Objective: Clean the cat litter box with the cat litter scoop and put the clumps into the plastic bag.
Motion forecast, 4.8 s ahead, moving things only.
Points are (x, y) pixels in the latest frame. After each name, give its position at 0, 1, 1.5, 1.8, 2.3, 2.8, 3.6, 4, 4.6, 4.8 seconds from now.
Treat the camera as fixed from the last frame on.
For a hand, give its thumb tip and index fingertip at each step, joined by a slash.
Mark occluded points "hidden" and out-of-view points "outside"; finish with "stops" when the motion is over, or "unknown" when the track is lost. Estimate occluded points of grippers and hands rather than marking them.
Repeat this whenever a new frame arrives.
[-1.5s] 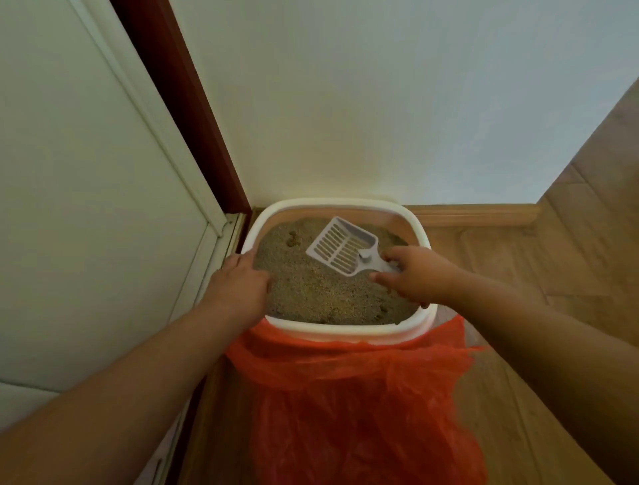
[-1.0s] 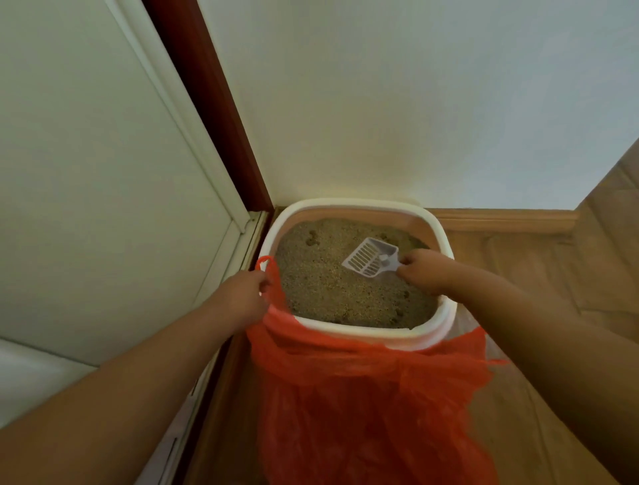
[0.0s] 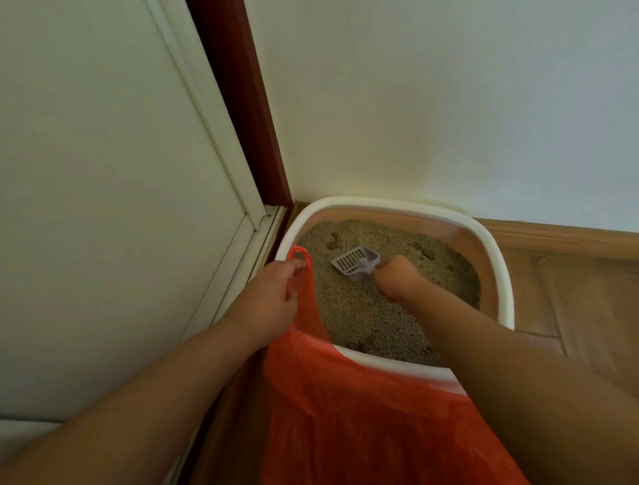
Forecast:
gray slotted litter scoop: (359, 263) (352, 246) (391, 262) (412, 265) (409, 263) (409, 306) (406, 334) (418, 318) (417, 341) (412, 353)
red plastic bag: (369, 420) (374, 414) (400, 453) (400, 453) (395, 467) outside outside (403, 467) (414, 465) (414, 466)
left hand: (291, 285)/(304, 257) (297, 289)/(310, 250) (314, 304)/(326, 277) (331, 318)/(337, 266) (318, 373)/(335, 269) (329, 405)/(350, 284) (294, 368)/(302, 347) (315, 311)/(330, 322) (323, 334)/(343, 266) (321, 341)/(348, 267)
right hand: (367, 264)/(369, 276) (372, 268)/(372, 254) (420, 289)/(416, 280) (444, 296)/(437, 282) (442, 297)/(435, 283) (463, 319)/(448, 309) (463, 345)/(446, 339) (481, 332)/(461, 323) (474, 338)/(447, 330) (452, 344)/(425, 339)

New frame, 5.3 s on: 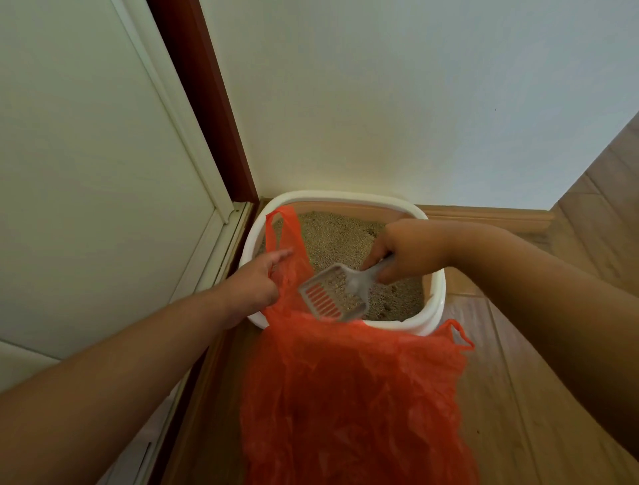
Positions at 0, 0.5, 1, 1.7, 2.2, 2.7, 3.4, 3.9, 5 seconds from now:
gray slotted litter scoop: (344, 289) (399, 272) (411, 278) (404, 275) (404, 294) (374, 295) (312, 296) (298, 282) (349, 246)
red plastic bag: (352, 388) (352, 384) (352, 385) (352, 382) (351, 381) (349, 379) (338, 372) (329, 374) (351, 375)
left hand: (272, 300)/(291, 246) (273, 305)/(296, 252) (276, 305)/(298, 253) (276, 308)/(298, 257) (274, 310)/(297, 258) (269, 310)/(291, 260) (268, 309)/(280, 263) (259, 312)/(264, 274) (293, 324)/(281, 257)
right hand: (372, 277)/(359, 276) (415, 270)/(412, 259) (420, 270)/(425, 262) (405, 267)/(412, 260) (418, 276)/(424, 281) (402, 292)/(391, 293) (324, 305)/(316, 305) (316, 290)/(309, 285) (383, 262)/(374, 252)

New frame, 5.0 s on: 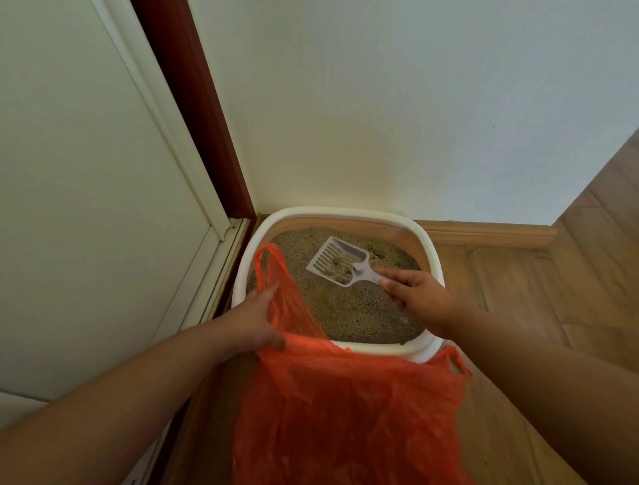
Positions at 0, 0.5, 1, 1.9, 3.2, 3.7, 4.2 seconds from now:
gray slotted litter scoop: (346, 265) (354, 263) (350, 265) (341, 333) (331, 307) (401, 277) (396, 282)
red plastic bag: (349, 403) (350, 413) (350, 416) (349, 422) (352, 416) (351, 409) (350, 405)
left hand: (288, 349)/(276, 276) (287, 388)/(286, 286) (288, 391)/(279, 290) (284, 373)/(278, 294) (267, 357)/(272, 287) (277, 347)/(285, 280) (285, 340)/(294, 277)
right hand: (382, 281)/(372, 271) (390, 278)/(381, 269) (389, 280)/(379, 271) (384, 319)/(365, 312) (377, 280)/(366, 283) (413, 289)/(406, 283) (414, 290)/(402, 289)

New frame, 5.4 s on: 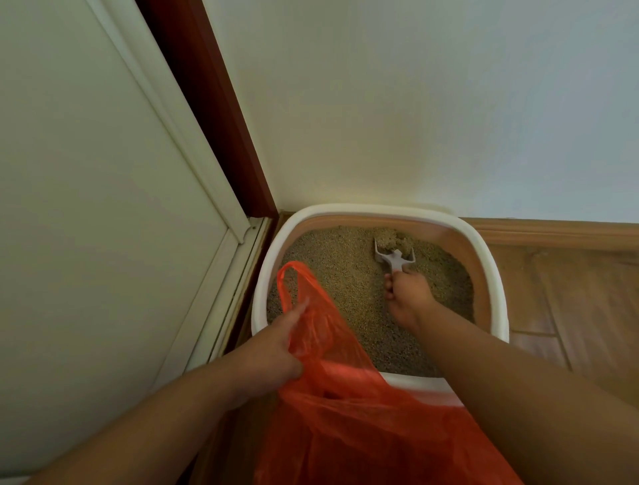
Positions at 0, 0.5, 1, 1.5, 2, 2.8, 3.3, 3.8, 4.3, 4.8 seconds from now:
gray slotted litter scoop: (395, 253) (401, 247) (400, 261) (407, 279) (398, 294) (393, 325) (375, 375) (383, 395) (382, 400) (415, 276)
red plastic bag: (364, 425) (372, 431) (388, 442) (393, 448) (394, 462) (394, 480) (392, 481) (392, 480) stops
left hand: (301, 369)/(311, 291) (295, 372)/(305, 292) (297, 371)/(306, 293) (296, 373)/(307, 292) (309, 416)/(301, 304) (314, 441)/(300, 308) (304, 411)/(294, 300) (302, 399)/(305, 292) (292, 409)/(309, 305) (287, 414)/(314, 366)
right hand: (395, 281)/(397, 269) (408, 271)/(406, 282) (425, 288)/(430, 306) (442, 305)/(451, 320) (439, 316)/(453, 333) (456, 336)/(447, 343) (432, 365)/(432, 373) (413, 382)/(404, 379) (407, 378)/(406, 373) (449, 280)/(455, 293)

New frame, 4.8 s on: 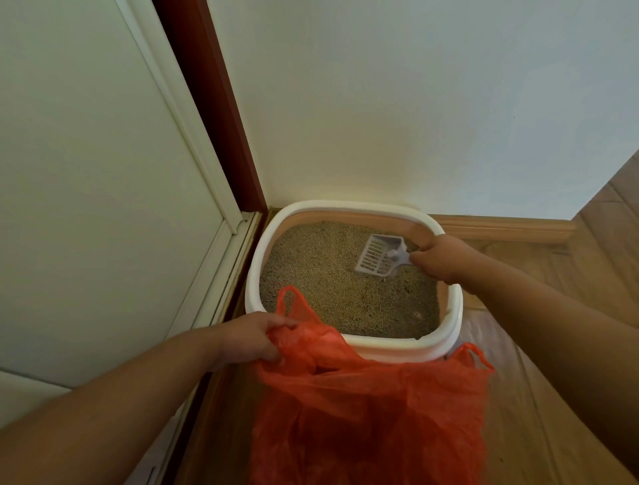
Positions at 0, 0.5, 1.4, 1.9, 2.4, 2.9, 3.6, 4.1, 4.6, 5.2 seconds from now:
gray slotted litter scoop: (386, 256) (362, 295) (327, 313) (305, 303) (297, 296) (315, 284) (388, 295) (372, 280) (354, 256) (372, 250)
red plastic bag: (368, 409) (373, 412) (362, 401) (345, 394) (343, 393) (364, 395) (374, 396) (367, 389) (362, 388) (372, 394)
left hand: (281, 365)/(303, 329) (291, 372)/(313, 354) (287, 371)/(304, 362) (280, 358)/(302, 350) (275, 361)/(300, 352) (283, 359)/(307, 354) (302, 352)/(325, 347) (295, 349)/(318, 344) (292, 354)/(319, 345) (294, 326)/(305, 296)
right hand: (413, 257)/(418, 269) (384, 285)/(392, 291) (346, 313)/(354, 321) (324, 306)/(324, 315) (324, 302)/(313, 295) (355, 295)/(340, 287) (415, 304)/(410, 314) (391, 289)/(382, 292) (374, 277)/(368, 273) (402, 270)/(393, 266)

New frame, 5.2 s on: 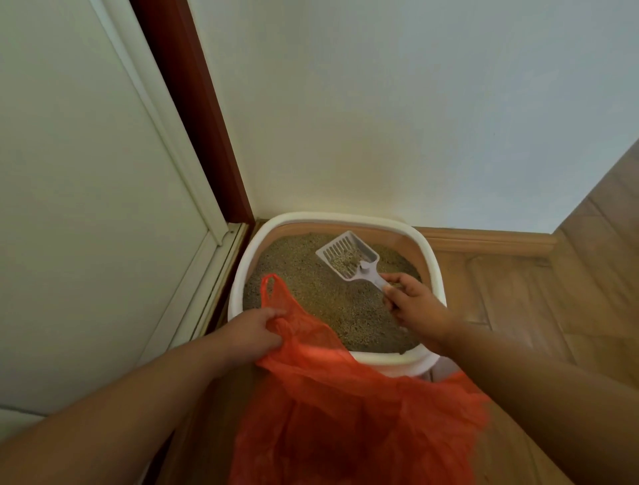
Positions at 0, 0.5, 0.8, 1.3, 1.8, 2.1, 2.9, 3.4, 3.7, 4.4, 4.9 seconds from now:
gray slotted litter scoop: (356, 263) (376, 257) (377, 259) (384, 287) (380, 327) (388, 311) (372, 261) (380, 247) (375, 255) (390, 237) (364, 294)
red plastic bag: (354, 412) (353, 417) (352, 417) (346, 414) (340, 409) (340, 402) (343, 388) (357, 406) (354, 407) (350, 410) (349, 409)
left hand: (276, 341)/(289, 310) (280, 344)/(286, 297) (288, 338)/(296, 305) (283, 339)/(295, 309) (282, 340)/(295, 313) (281, 341)/(294, 313) (290, 344)/(299, 316) (291, 335)/(303, 309) (281, 346)/(296, 302) (286, 364)/(281, 274) (280, 361)/(281, 274)
right hand: (386, 284)/(377, 280) (413, 277)/(401, 270) (415, 279)/(403, 273) (401, 317)/(394, 307) (390, 338)/(382, 326) (393, 315)/(390, 307) (386, 283)/(383, 277) (406, 271)/(397, 264) (405, 280)/(394, 271) (431, 252)/(418, 249) (410, 298)/(399, 293)

